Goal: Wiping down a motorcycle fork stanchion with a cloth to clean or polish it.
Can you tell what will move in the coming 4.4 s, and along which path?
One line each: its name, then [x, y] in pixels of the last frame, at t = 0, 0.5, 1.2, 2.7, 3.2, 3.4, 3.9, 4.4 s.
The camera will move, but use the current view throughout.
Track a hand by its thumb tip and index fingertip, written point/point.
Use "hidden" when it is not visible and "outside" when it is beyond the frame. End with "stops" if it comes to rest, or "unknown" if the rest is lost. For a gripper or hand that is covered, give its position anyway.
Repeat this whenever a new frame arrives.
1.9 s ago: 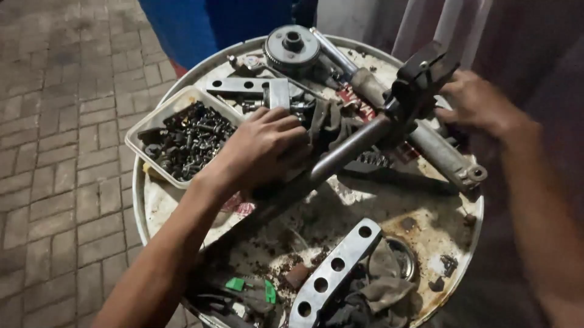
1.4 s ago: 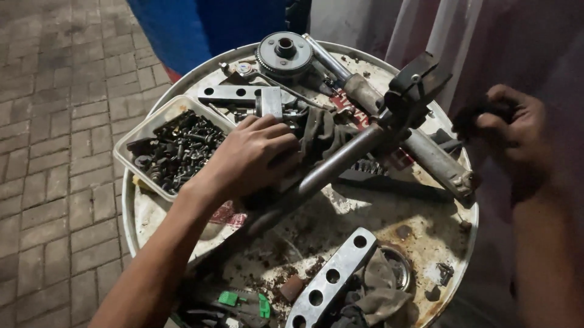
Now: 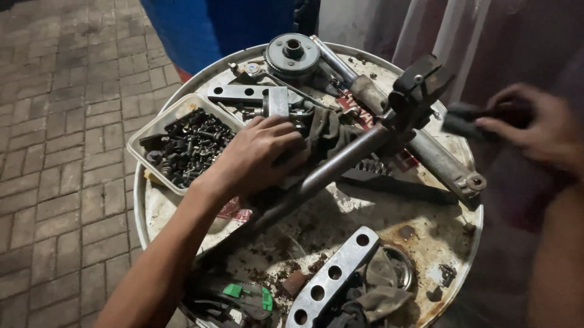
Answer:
small folded grey abrasive cloth: [470, 122] [364, 196] [337, 158] [368, 153] [345, 183] [382, 160] [346, 177] [359, 179]
left hand: [309, 155]/[304, 150] [301, 173]/[331, 177] [327, 175]/[319, 177] [295, 219]/[306, 204] [291, 217]/[295, 208] [289, 215]/[305, 197] [292, 217]/[312, 199] [316, 200]/[309, 194]
right hand: [479, 123]/[489, 109] [379, 189]/[383, 195] [352, 166]/[342, 134] [376, 152]/[368, 128] [336, 195]/[326, 174] [372, 164]/[366, 144] [343, 187]/[337, 163] [346, 156]/[357, 172]

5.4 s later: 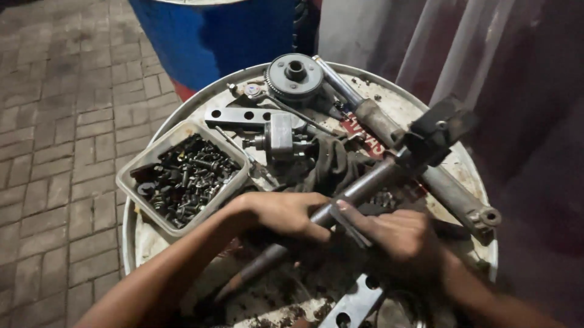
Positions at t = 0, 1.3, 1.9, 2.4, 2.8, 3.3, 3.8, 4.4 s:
metal fork stanchion with black clamp: [347, 198] [340, 200] [334, 205] [335, 205] [333, 203] [331, 203] [333, 204] [336, 205]
small folded grey abrasive cloth: [351, 225] [392, 180] [366, 197] [375, 187] [346, 211] [360, 202] [375, 194] [395, 178]
left hand: [326, 242]/[334, 234] [331, 240]/[320, 234] [328, 239]/[318, 229] [321, 238]/[321, 226] [318, 236]/[318, 230] [320, 236]/[308, 228] [321, 238]/[321, 228] [325, 238]/[326, 222]
right hand: [358, 240]/[347, 206] [387, 201]/[379, 171] [371, 221]/[353, 181] [371, 202]/[370, 162] [342, 235]/[340, 193] [362, 220]/[355, 188] [388, 215]/[363, 178] [389, 181]/[375, 176]

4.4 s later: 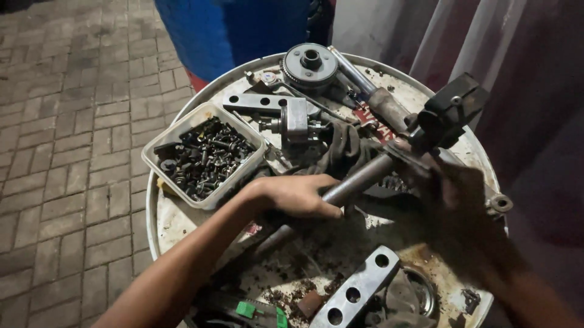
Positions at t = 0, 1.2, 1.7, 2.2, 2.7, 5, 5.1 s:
metal fork stanchion with black clamp: [349, 187] [346, 186] [352, 186] [349, 183] [350, 185] [336, 193] [336, 196]
small folded grey abrasive cloth: [408, 161] [359, 200] [392, 172] [383, 209] [406, 195] [417, 167] [419, 171]
right hand: [402, 164]/[388, 160] [365, 220]/[352, 183] [401, 177]/[374, 162] [365, 206]/[369, 192] [383, 204]/[387, 179] [410, 172]/[416, 148] [412, 171]/[416, 157]

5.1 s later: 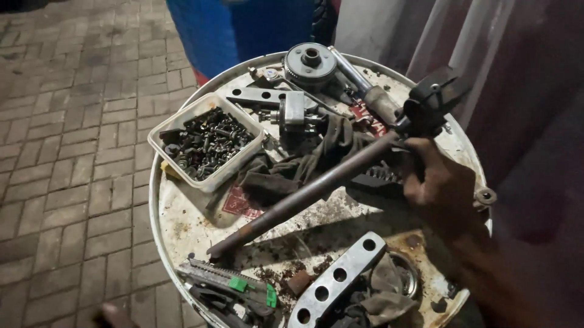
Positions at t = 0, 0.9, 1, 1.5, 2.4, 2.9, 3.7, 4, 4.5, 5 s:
metal fork stanchion with black clamp: [328, 182] [344, 174] stops
small folded grey abrasive cloth: [408, 160] [390, 163] [351, 188] [389, 160] [355, 182] [405, 165] [364, 188] [384, 168] [359, 180] [405, 157]
left hand: [84, 291]/[86, 285] [350, 191]/[355, 183] [350, 191]/[355, 182] [348, 192]/[353, 186] [350, 192]/[359, 183] [350, 192]/[355, 178] [345, 194]/[353, 185] [347, 191]/[354, 182] [349, 189]/[359, 181] [341, 191]/[355, 181]
right hand: [401, 160]/[405, 146] [389, 181]/[379, 140] [347, 206]/[345, 162] [353, 201]/[344, 167] [359, 200]/[362, 160] [407, 179]/[402, 145] [386, 185]/[382, 156] [382, 183]/[375, 147] [363, 194]/[356, 165] [400, 173]/[396, 149]

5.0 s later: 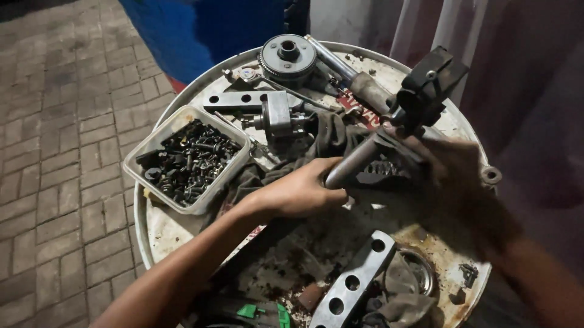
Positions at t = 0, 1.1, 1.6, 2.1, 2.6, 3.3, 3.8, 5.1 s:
small folded grey abrasive cloth: [401, 152] [369, 179] [388, 174] [432, 150] [410, 157] [391, 149] [382, 138] [383, 142]
left hand: [339, 197]/[352, 183] [343, 194]/[351, 174] [344, 195]/[351, 179] [344, 194]/[353, 166] [342, 194]/[352, 167] [343, 196]/[348, 179] [340, 194]/[346, 181] [345, 197]/[352, 176]
right hand: [398, 169]/[390, 144] [386, 176]/[375, 144] [373, 193]/[367, 150] [418, 163]/[436, 136] [406, 162]/[412, 146] [392, 184]/[386, 127] [392, 175]/[373, 118] [386, 169]/[380, 125]

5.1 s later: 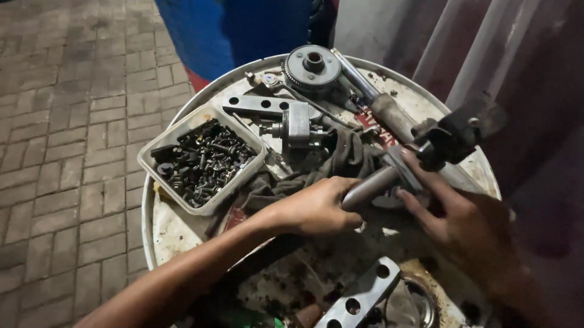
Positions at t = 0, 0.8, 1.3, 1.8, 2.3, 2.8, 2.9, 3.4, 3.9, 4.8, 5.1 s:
metal fork stanchion with black clamp: [356, 197] [352, 195] [356, 195] [355, 199] [352, 195] [341, 207] [343, 205] [335, 207] [339, 205] [344, 202] [347, 196]
small folded grey abrasive cloth: [404, 171] [396, 170] [427, 191] [410, 181] [370, 202] [349, 212] [389, 181] [391, 178] [348, 206] [354, 210] [361, 199]
left hand: [359, 222]/[367, 200] [356, 220]/[359, 206] [358, 221]/[363, 201] [358, 221]/[356, 208] [355, 221]/[361, 206] [329, 239]/[318, 232] [325, 244]/[313, 233] [311, 251]/[301, 236] [309, 251]/[299, 235] [326, 244]/[328, 228] [351, 221]/[361, 195]
right hand: [404, 200]/[403, 155] [412, 197]/[400, 158] [431, 216]/[424, 180] [416, 208]/[406, 166] [386, 235]/[383, 172] [380, 255]/[359, 187] [406, 230]/[389, 165] [403, 228]/[383, 167] [349, 253]/[353, 181] [372, 238]/[359, 184] [371, 233]/[370, 176]

